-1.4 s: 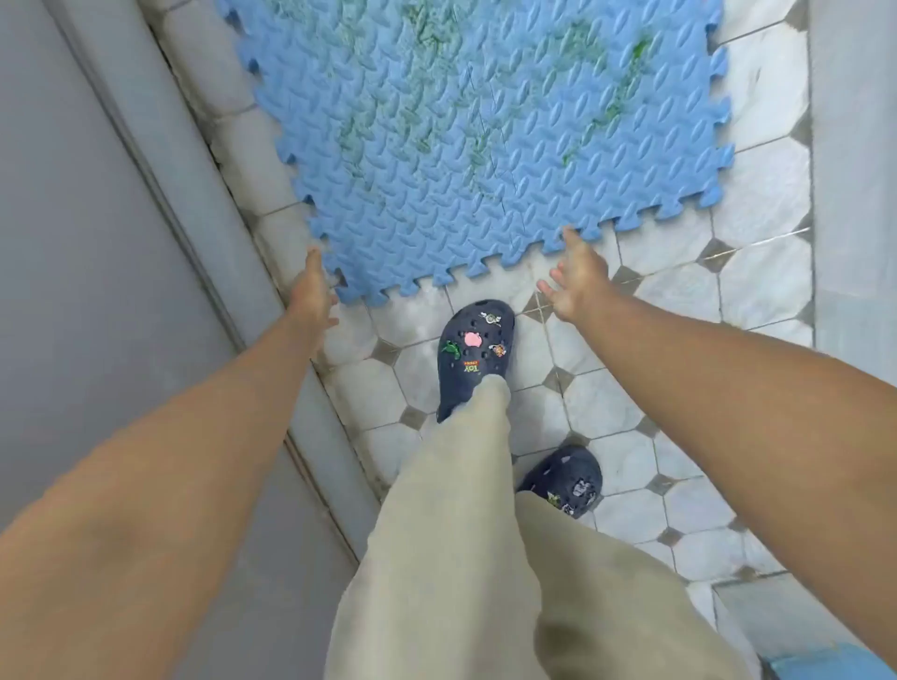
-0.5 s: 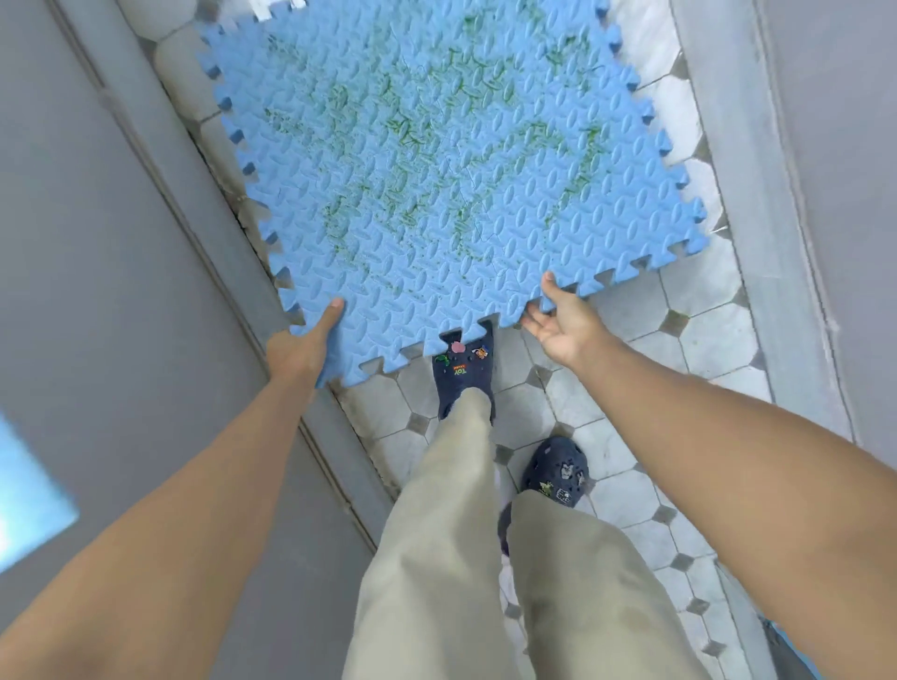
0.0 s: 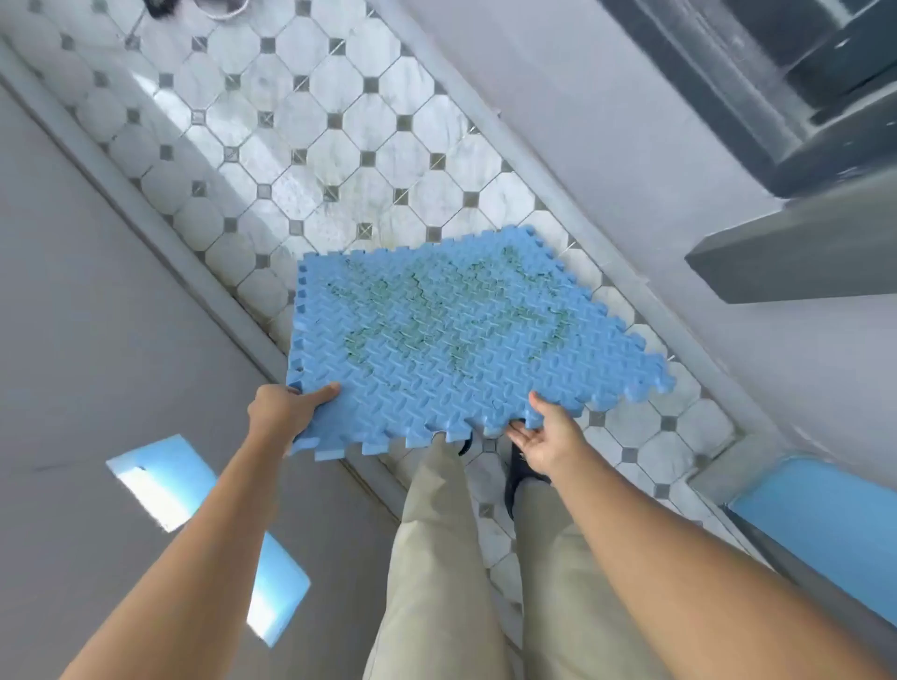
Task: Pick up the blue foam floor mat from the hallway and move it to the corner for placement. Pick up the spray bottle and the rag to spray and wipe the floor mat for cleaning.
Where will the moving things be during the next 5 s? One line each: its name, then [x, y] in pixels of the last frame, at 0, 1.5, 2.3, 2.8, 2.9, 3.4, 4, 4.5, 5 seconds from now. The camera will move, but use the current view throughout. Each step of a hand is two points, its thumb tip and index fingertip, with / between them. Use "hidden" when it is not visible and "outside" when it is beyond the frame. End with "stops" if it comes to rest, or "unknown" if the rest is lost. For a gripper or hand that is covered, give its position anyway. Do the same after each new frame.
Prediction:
blue foam floor mat: [448, 325] [649, 672] [674, 642] [660, 624] [648, 605] stops
left hand: [340, 385]/[309, 413] outside/[821, 662] outside/[821, 676] outside/[826, 670] outside outside outside outside outside
right hand: [520, 398]/[522, 402] outside outside outside outside outside outside unknown

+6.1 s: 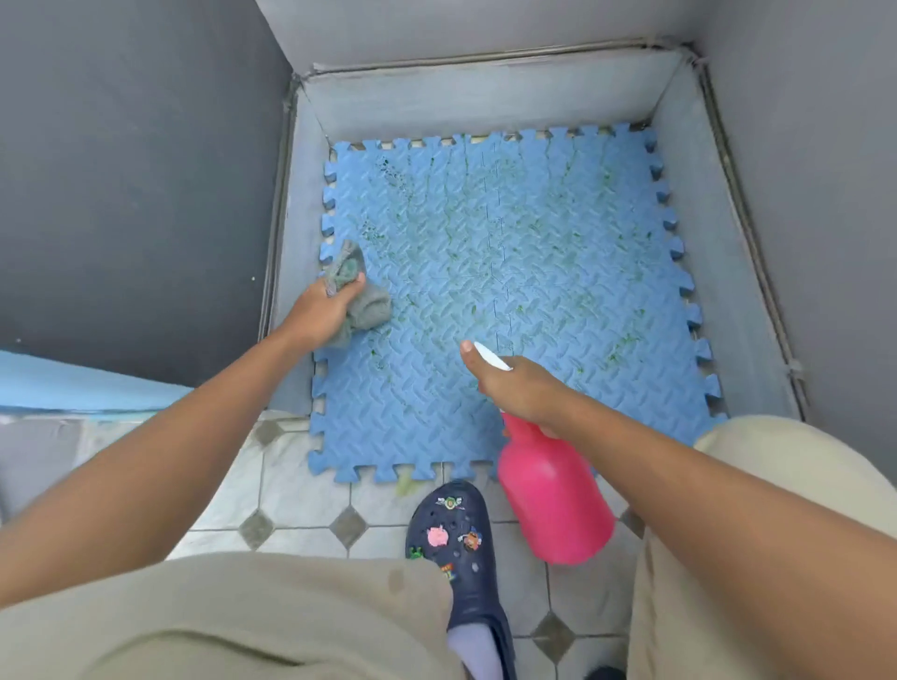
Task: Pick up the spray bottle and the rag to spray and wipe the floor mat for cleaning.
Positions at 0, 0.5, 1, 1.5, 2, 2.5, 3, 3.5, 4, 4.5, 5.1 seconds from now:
pink spray bottle: [547, 480] [566, 487] [571, 509] [572, 506] [591, 501] [590, 485] [609, 508] [602, 495] [607, 496] [603, 486] [754, 414]
grey-green rag: [355, 294] [334, 282] [349, 303] [352, 315] [357, 316] [460, 424] [360, 340] [366, 341] [491, 358] [349, 299] [470, 284]
left hand: [365, 274]/[362, 286] [347, 286]/[336, 281] [357, 296]/[346, 295] [358, 310]/[356, 316] [369, 309]/[356, 312] [445, 456]/[475, 431] [386, 366]/[357, 333] [394, 361]/[376, 337] [482, 388]/[497, 361] [365, 318]/[353, 292] [498, 317]/[495, 294]
right hand: [464, 337]/[488, 391] [476, 351]/[501, 406] [476, 376]/[499, 427] [507, 358]/[509, 413] [501, 369]/[524, 419] [506, 351]/[524, 400] [515, 357]/[535, 412] [529, 350]/[552, 395] [556, 335]/[556, 390] [570, 335]/[572, 390] [668, 262]/[661, 273]

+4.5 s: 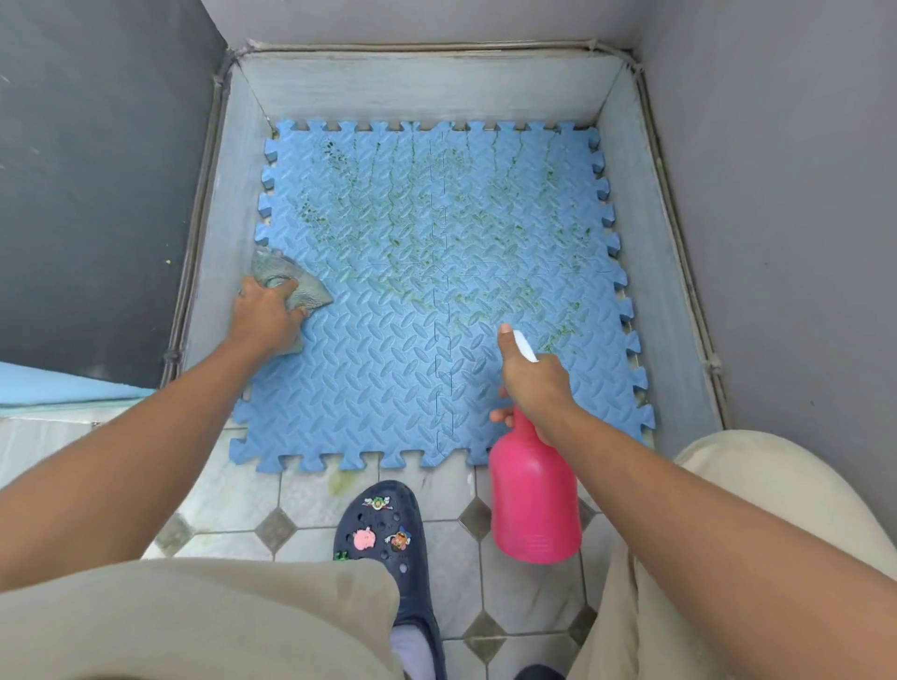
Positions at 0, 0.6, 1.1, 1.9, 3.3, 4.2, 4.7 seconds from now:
pink spray bottle: [533, 477] [675, 403] [673, 451] [671, 458] [674, 445] [671, 435] [669, 431]
grey-green rag: [286, 287] [412, 275] [415, 276] [414, 279] [579, 312] [519, 305] [436, 248]
left hand: [301, 307]/[289, 281] [438, 309]/[437, 286] [438, 308]/[436, 283] [438, 309]/[436, 283] [582, 357]/[593, 335] [520, 323]/[532, 337] [444, 276]/[442, 255]
right hand: [501, 325]/[504, 381] [595, 255]/[592, 267] [584, 318]/[582, 346] [590, 346]/[605, 368] [606, 305]/[610, 347] [621, 301]/[620, 340] [625, 292]/[624, 328]

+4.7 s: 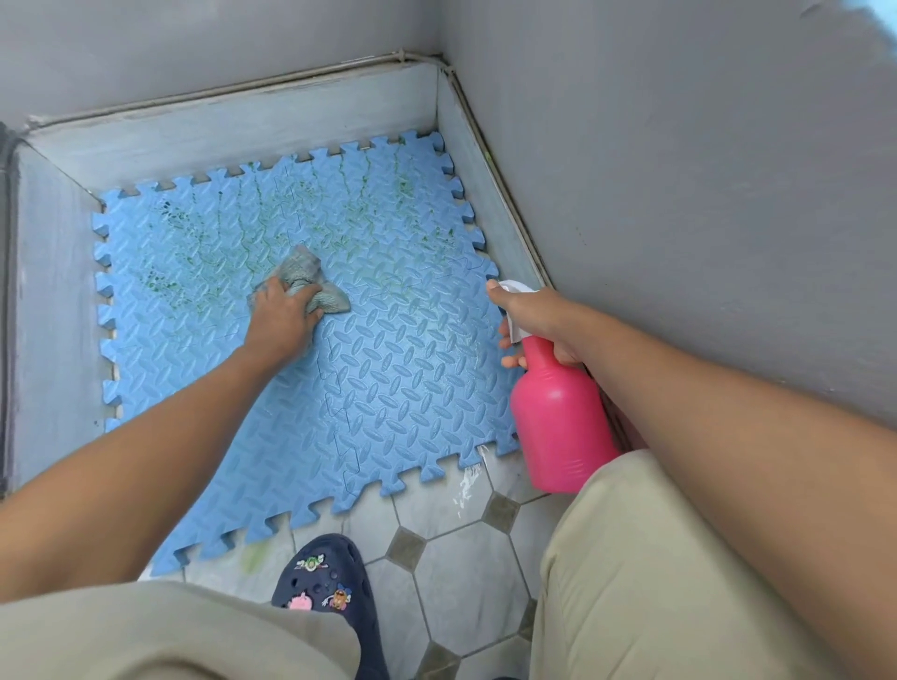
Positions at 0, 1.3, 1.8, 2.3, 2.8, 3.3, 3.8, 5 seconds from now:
pink spray bottle: [558, 409] [542, 391] [425, 366] [305, 357] [298, 304] [367, 322] [379, 301] [525, 297]
grey-green rag: [303, 285] [230, 283] [137, 326] [134, 324] [124, 317] [278, 242] [199, 193] [243, 189]
left hand: [319, 311]/[313, 289] [252, 305]/[236, 289] [163, 346]/[143, 329] [164, 341]/[138, 320] [162, 314]/[113, 300] [296, 271]/[294, 238] [233, 205]/[219, 196] [266, 221]/[258, 198]
right hand: [482, 287]/[496, 320] [454, 262]/[465, 310] [302, 257]/[346, 303] [167, 255]/[232, 295] [185, 213]/[229, 254] [297, 224]/[319, 270] [337, 190]/[348, 242] [438, 177]/[458, 230]

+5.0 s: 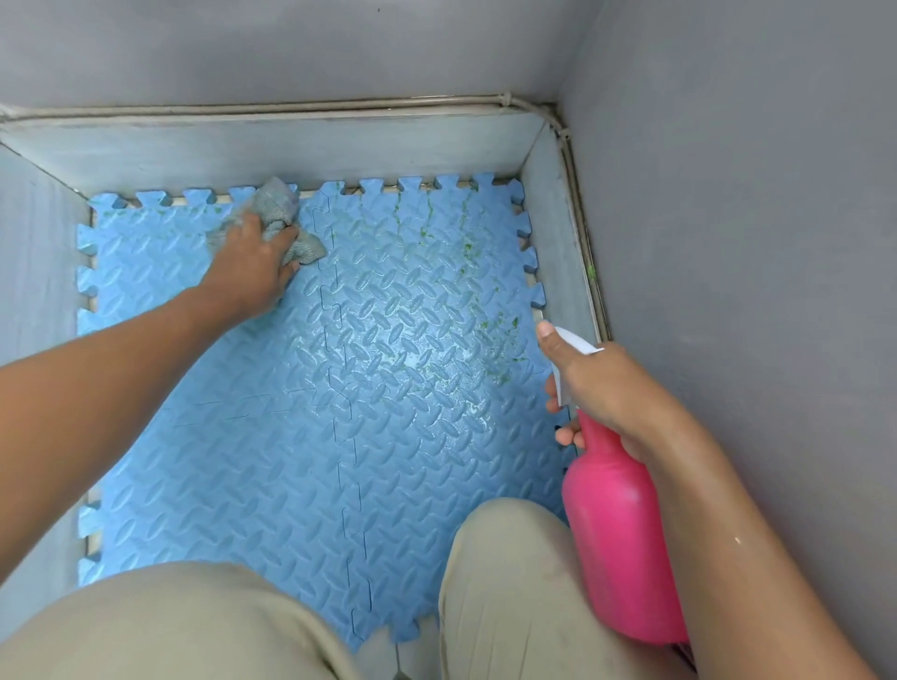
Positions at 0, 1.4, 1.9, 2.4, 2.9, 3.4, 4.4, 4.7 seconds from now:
pink spray bottle: [619, 522] [629, 539] [534, 469] [446, 483] [405, 439] [451, 447] [473, 437] [478, 433]
grey-green rag: [271, 222] [467, 246] [116, 236] [120, 258] [119, 260] [316, 248] [139, 236] [372, 209]
left hand: [293, 266]/[287, 231] [469, 275]/[481, 241] [140, 236]/[112, 232] [148, 275]/[121, 251] [149, 276]/[119, 250] [342, 287]/[340, 252] [185, 260]/[165, 234] [401, 250]/[403, 219]
right hand: [535, 319]/[538, 368] [535, 335]/[533, 375] [453, 272]/[459, 342] [356, 315]/[382, 385] [319, 283]/[348, 349] [409, 287]/[416, 352] [462, 271]/[449, 315] [489, 268]/[477, 332]

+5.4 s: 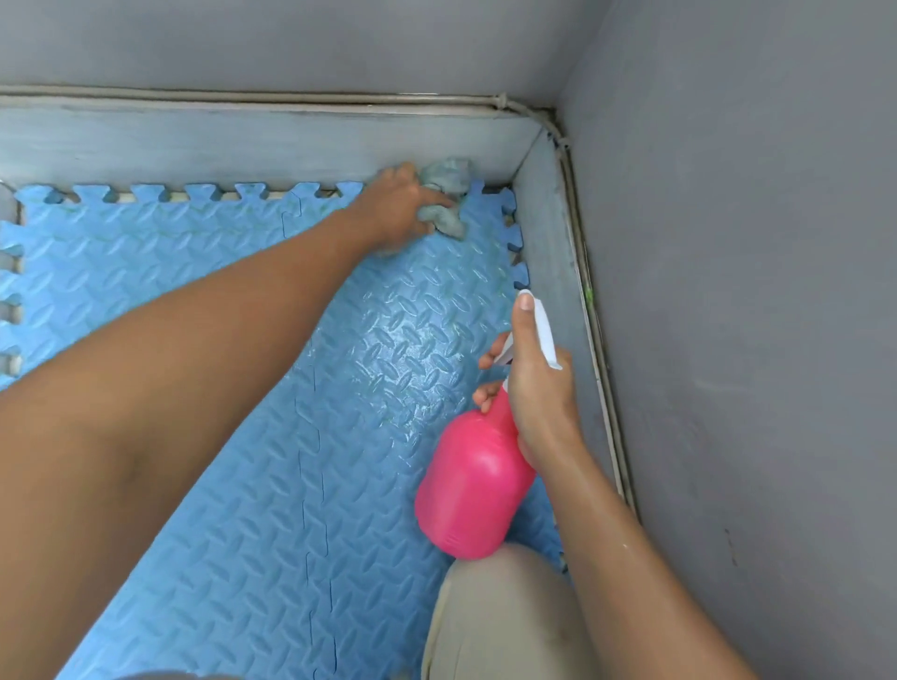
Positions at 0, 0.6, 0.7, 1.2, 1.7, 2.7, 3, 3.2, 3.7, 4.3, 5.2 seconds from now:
pink spray bottle: [479, 465] [458, 471] [449, 480] [370, 537] [383, 531] [584, 535] [625, 586] [625, 594] [631, 591] [609, 552] [577, 561]
grey-green rag: [437, 196] [388, 275] [313, 247] [108, 321] [55, 262] [326, 238] [358, 258] [358, 260] [506, 450] [490, 283] [164, 314]
left hand: [433, 225]/[449, 197] [376, 310]/[403, 282] [310, 292]/[329, 259] [106, 317]/[61, 273] [42, 267]/[19, 265] [332, 239]/[306, 212] [366, 262]/[342, 232] [368, 267]/[344, 233] [504, 463]/[499, 416] [507, 290]/[498, 250] [173, 327]/[138, 295]
right hand: [523, 293]/[495, 354] [467, 289]/[447, 354] [435, 295]/[423, 363] [291, 351]/[310, 416] [322, 347]/[329, 408] [543, 308]/[530, 389] [541, 351]/[549, 434] [541, 354]/[551, 429] [562, 344]/[552, 418] [535, 322]/[532, 403] [475, 340]/[488, 415]

